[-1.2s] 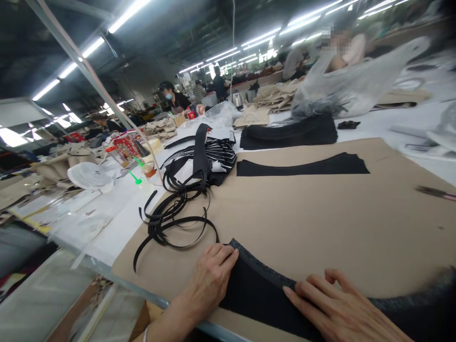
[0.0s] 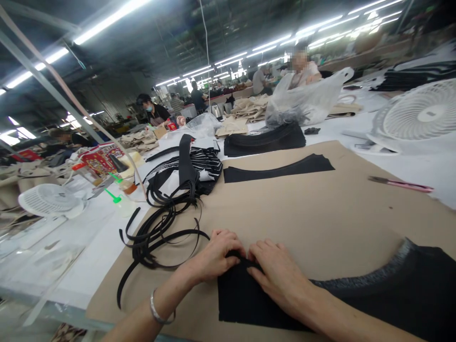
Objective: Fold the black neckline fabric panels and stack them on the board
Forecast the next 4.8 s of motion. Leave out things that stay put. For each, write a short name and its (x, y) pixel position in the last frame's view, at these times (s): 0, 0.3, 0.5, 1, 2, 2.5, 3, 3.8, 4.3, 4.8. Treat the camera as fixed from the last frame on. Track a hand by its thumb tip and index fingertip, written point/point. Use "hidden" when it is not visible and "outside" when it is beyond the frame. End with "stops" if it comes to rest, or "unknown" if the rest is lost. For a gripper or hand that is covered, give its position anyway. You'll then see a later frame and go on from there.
black neckline fabric panel: (335, 299) (327, 298) (323, 297) (319, 295) (307, 293) (301, 289) (301, 289) (278, 309) (338, 293) (336, 297)
left hand: (238, 260)/(246, 262) (232, 252)/(240, 255) (229, 250)/(238, 257) (230, 253)/(237, 259) (223, 259)/(231, 259) (223, 271)/(234, 258) (217, 272)/(233, 257) (213, 274)/(232, 262) (240, 271)/(251, 266) (246, 272)/(262, 274)
right hand: (253, 267)/(251, 265) (251, 266)/(245, 265) (251, 266)/(244, 266) (258, 270)/(245, 270) (254, 277)/(239, 265) (248, 269)/(231, 260) (248, 276)/(230, 256) (255, 272)/(235, 244) (260, 276)/(256, 269) (271, 277)/(269, 278)

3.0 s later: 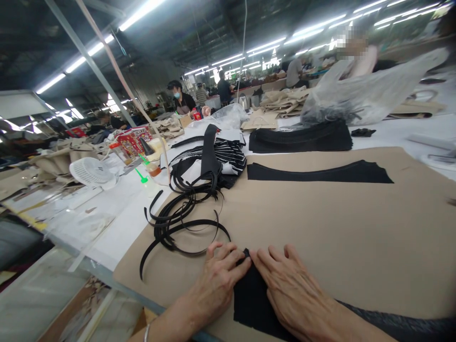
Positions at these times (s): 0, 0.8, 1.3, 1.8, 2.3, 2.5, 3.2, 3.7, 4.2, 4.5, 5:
black neckline fabric panel: (341, 318) (307, 333) (399, 341) outside outside outside outside outside outside outside outside
left hand: (237, 271)/(255, 260) (233, 272)/(253, 264) (263, 277)/(276, 276) (270, 280)/(289, 287) (274, 282)/(291, 291) (277, 291)/(295, 288) (280, 301)/(302, 295) (284, 308)/(317, 301) (305, 318)/(337, 315) (335, 339)/(369, 324) (375, 341)/(397, 325)
right hand: (269, 283)/(251, 257) (280, 282)/(258, 247) (287, 288)/(281, 279) (300, 294)/(297, 294) (309, 301)/(302, 304) (310, 300)/(308, 310) (339, 315)/(336, 322) (363, 327)/(365, 336) (390, 336)/outside (394, 341)/outside outside/(417, 338)

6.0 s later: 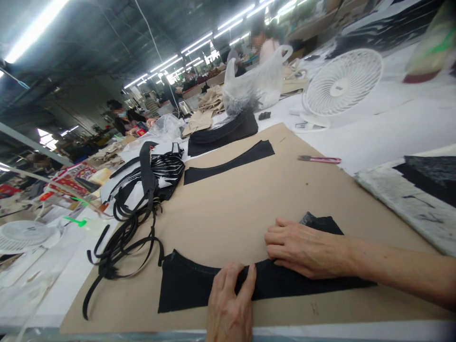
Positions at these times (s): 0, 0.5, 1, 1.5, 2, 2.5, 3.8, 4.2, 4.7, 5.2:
black neckline fabric panel: (267, 279) (275, 280) (285, 280) (276, 286) (278, 288) (281, 287) (276, 283) (277, 283) (274, 281) (265, 287)
left hand: (239, 289)/(255, 266) (247, 282)/(267, 266) (267, 283)/(279, 259) (282, 265)/(294, 251) (286, 265)/(302, 258) (287, 272)/(299, 247) (295, 265)/(312, 243) (300, 260)/(316, 236) (308, 256)/(318, 234) (311, 258)/(318, 235)
right hand: (277, 259)/(282, 263) (290, 260)/(294, 258) (292, 261)/(296, 258) (307, 254)/(296, 247) (312, 251)/(305, 251) (319, 246)/(322, 252) (336, 238)/(334, 242) (342, 236)/(337, 237) (357, 235)/(320, 235) (355, 235)/(318, 232)

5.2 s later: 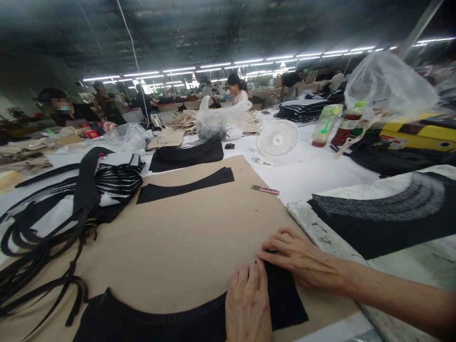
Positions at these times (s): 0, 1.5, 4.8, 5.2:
black neckline fabric panel: (210, 323) (231, 308) (214, 251) (200, 197)
left hand: (255, 282)/(261, 258) outside/(177, 311) (116, 233)/(111, 232) (137, 186)/(132, 180)
right hand: (284, 256)/(260, 255) (250, 307)/(221, 299) (242, 218)/(238, 218) (220, 173)/(215, 177)

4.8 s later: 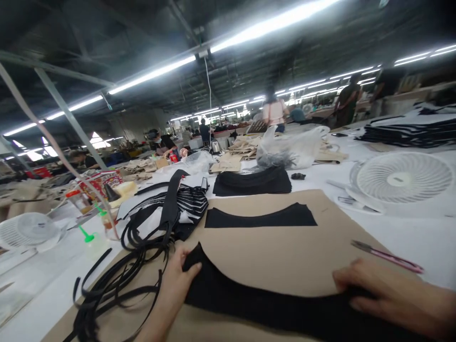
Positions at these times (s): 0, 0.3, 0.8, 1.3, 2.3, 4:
black neckline fabric panel: (278, 315) (256, 229) (240, 226) (245, 219) stops
left hand: (197, 263)/(192, 259) (207, 211)/(203, 204) (232, 225)/(237, 221) unknown
right hand: (352, 298)/(342, 294) (298, 214)/(291, 217) (306, 219)/(295, 218) unknown

